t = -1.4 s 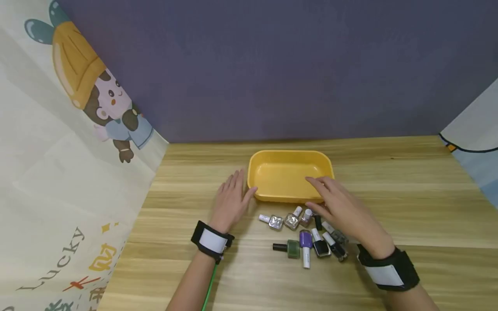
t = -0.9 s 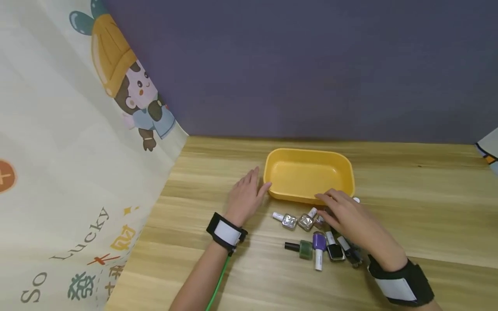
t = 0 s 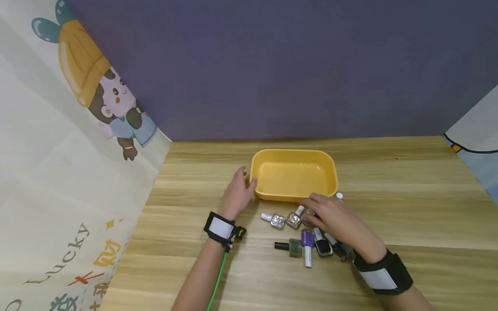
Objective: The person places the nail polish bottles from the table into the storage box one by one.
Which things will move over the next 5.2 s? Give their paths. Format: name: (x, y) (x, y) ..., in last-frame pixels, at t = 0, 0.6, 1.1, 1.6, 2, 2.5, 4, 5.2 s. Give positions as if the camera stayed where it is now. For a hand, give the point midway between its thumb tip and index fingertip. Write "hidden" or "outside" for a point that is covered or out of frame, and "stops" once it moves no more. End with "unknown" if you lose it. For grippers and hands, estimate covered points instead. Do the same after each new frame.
pink glitter nail polish bottle with white cap: (309, 217) (308, 216) (308, 216) (307, 214) (307, 214) (306, 212) (310, 202) (320, 189)
right hand: (305, 213) (306, 216) (306, 220) (305, 219) (306, 219) (306, 215) (310, 206) (325, 194)

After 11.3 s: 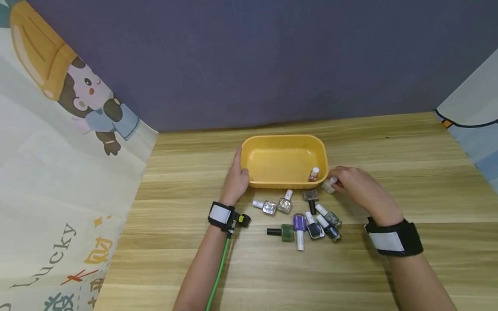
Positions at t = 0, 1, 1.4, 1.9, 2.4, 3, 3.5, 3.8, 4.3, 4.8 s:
milky clear nail polish bottle with white cap: (329, 184) (333, 180) (335, 178) (335, 177) (335, 177) (337, 175) (339, 173) (340, 172) (340, 170) (337, 168)
right hand: (334, 185) (338, 181) (339, 178) (341, 177) (340, 178) (342, 176) (344, 174) (345, 172) (345, 170) (343, 169)

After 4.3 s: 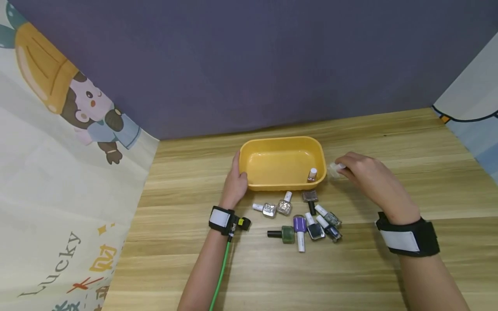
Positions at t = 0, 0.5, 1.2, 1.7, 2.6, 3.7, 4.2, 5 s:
milky clear nail polish bottle with white cap: (335, 169) (332, 167) (329, 168) (325, 167) (318, 172) (311, 175) (309, 175) (307, 175)
right hand: (341, 170) (340, 168) (336, 169) (332, 169) (326, 173) (317, 177) (315, 177) (312, 178)

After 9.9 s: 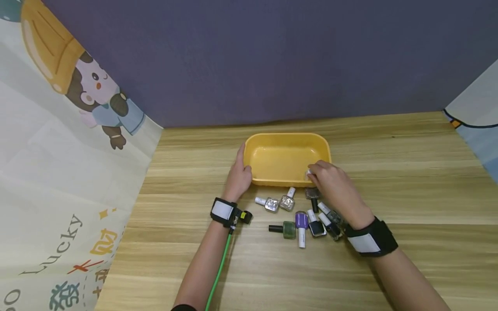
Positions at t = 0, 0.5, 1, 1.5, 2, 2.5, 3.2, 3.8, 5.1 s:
right hand: (312, 175) (308, 175) (302, 179) (298, 182) (295, 186) (296, 192) (291, 198) (292, 201) (296, 205)

